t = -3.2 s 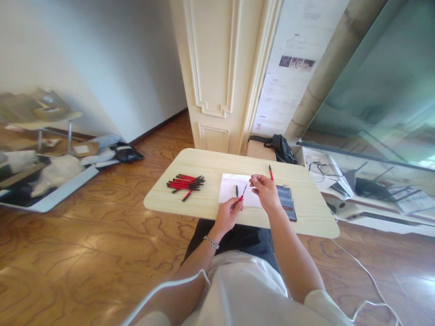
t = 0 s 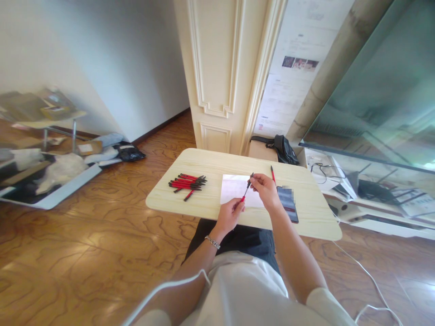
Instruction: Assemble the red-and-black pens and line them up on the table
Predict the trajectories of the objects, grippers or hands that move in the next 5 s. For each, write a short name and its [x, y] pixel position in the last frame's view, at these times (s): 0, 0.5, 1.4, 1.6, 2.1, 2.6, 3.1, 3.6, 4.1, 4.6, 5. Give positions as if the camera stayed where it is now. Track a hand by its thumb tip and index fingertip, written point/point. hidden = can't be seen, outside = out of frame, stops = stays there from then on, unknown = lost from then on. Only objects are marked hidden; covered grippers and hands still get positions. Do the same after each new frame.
red-and-black pen: [241, 201] [242, 199] [245, 202] [247, 204] [249, 206] [248, 207] [247, 211] [247, 211] [248, 213] [247, 213] [243, 202]
black pen grip section: [250, 180] [246, 189] hidden hidden hidden hidden hidden hidden hidden hidden hidden
left hand: [244, 204]/[246, 203] [243, 204]/[246, 205] [249, 205]/[246, 207] [250, 206]/[251, 208] [250, 207]/[252, 209] [250, 206]/[253, 211] [251, 208]/[252, 211] [251, 209]/[251, 211] [251, 210]/[251, 213] [251, 211]/[251, 214] [246, 201]/[246, 202]
right hand: [252, 180]/[251, 178] [248, 190]/[246, 189] [248, 193]/[252, 199] [255, 190]/[250, 189] [254, 192]/[252, 194] [257, 191]/[251, 191] [252, 192]/[247, 193] [250, 194]/[249, 198] [249, 196]/[249, 200] [250, 195]/[247, 199] [256, 200]/[251, 198]

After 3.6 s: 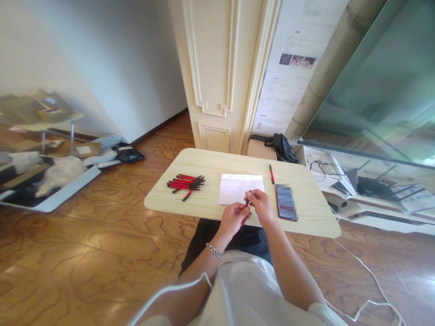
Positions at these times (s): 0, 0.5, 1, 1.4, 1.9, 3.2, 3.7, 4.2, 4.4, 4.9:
red-and-black pen: [245, 210] [247, 212] [246, 212] [241, 202] [249, 200] [273, 194] [265, 191] stops
left hand: [249, 208]/[249, 210] [249, 209]/[250, 212] [250, 210]/[250, 213] [244, 200]/[245, 201] [250, 201]/[252, 199] [236, 201]/[239, 198] stops
right hand: [248, 193]/[247, 197] [247, 195]/[247, 199] [248, 194]/[246, 198] [255, 199]/[250, 197] [256, 201]/[253, 199] [290, 180]/[277, 188] [266, 185]/[261, 190] [256, 195]/[256, 196] stops

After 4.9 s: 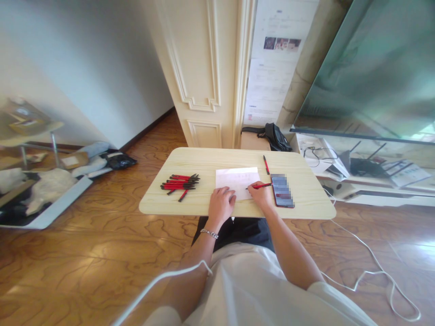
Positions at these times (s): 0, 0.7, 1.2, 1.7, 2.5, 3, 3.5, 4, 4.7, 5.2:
red-and-black pen: [260, 186] [269, 182] [269, 183] [252, 185] [262, 174] [266, 164] stops
left hand: [235, 196]/[236, 192] [234, 196]/[235, 193] [232, 194]/[233, 192] [249, 194]/[251, 188] [250, 188]/[250, 185] [232, 191]/[232, 190] stops
right hand: [251, 188]/[250, 188] [268, 172]/[262, 174] [284, 170]/[271, 182] [268, 175]/[265, 177] [264, 180]/[263, 182] [270, 165]/[274, 167] [267, 165]/[272, 167] unknown

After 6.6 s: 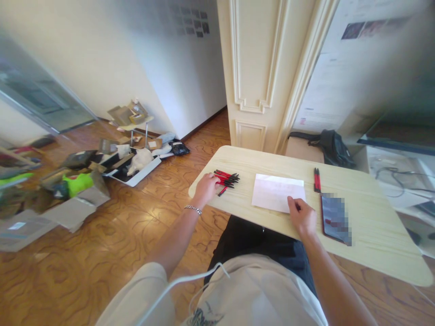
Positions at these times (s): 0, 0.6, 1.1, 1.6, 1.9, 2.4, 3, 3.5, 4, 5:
red-and-black pen: [219, 182] [241, 182] [284, 204] [282, 202] [282, 202] [282, 201] [281, 202] [281, 202] [282, 206] [283, 214]
left hand: [219, 185]/[221, 185] [242, 187]/[241, 184] [285, 206]/[286, 205] [268, 200]/[268, 199] [269, 201]/[269, 201] [268, 202]/[270, 202] [268, 202]/[269, 202] [267, 202]/[270, 202] [284, 205]/[286, 209] [288, 210]/[285, 218]
right hand: [290, 199]/[291, 209] [290, 198]/[286, 201] [284, 200]/[281, 203] [281, 196]/[282, 197] [282, 196]/[283, 200] [302, 200]/[299, 203] [279, 192]/[284, 195] [280, 195]/[283, 198] [284, 198]/[279, 203] [285, 190]/[280, 200]

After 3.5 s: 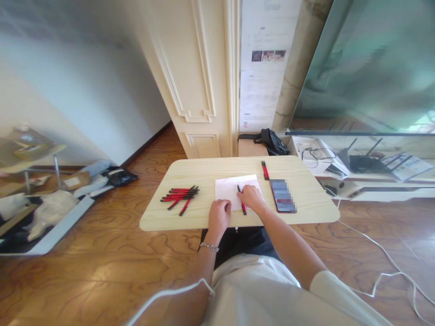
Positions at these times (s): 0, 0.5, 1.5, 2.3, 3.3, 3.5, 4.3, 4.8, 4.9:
red-and-black pen: [242, 200] [240, 204] [242, 210] stops
left hand: [230, 204]/[232, 204] [241, 202]/[245, 204] [245, 205]/[246, 213] [244, 205]/[246, 208] [245, 206]/[246, 206] stops

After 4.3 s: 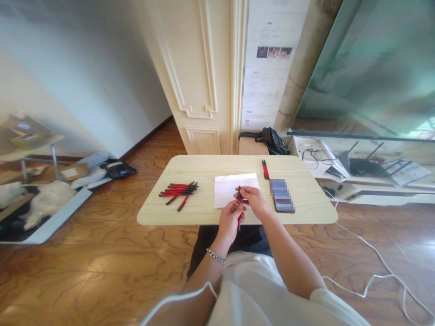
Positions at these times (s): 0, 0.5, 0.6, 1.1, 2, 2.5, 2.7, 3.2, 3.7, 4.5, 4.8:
red-and-black pen: [239, 208] [239, 209] [239, 209] [239, 214] [229, 216] [235, 218] [232, 218] [232, 219] [236, 218] stops
black pen grip section: hidden hidden hidden [242, 189] [230, 191] [234, 191] stops
thin pen refill: hidden hidden hidden [240, 197] [227, 194] [234, 197] [231, 196] [231, 197] [243, 185] [241, 190] [241, 190]
left hand: [244, 205]/[244, 203] [244, 205]/[244, 202] [244, 206]/[243, 201] [244, 206]/[243, 200] [231, 205]/[231, 200] [238, 207]/[238, 203] [235, 207]/[235, 203] [235, 207]/[236, 202] [241, 209]/[240, 203] [236, 205]/[234, 199] [238, 206]/[234, 199]
right hand: [240, 190]/[237, 191] [239, 191]/[238, 191] [240, 192]/[237, 191] [242, 185]/[241, 184] [231, 186]/[232, 191] [239, 182]/[238, 187] [240, 187]/[242, 193] [238, 186]/[239, 192] [244, 185]/[242, 187] [238, 197]/[236, 203] [240, 202]/[236, 207]

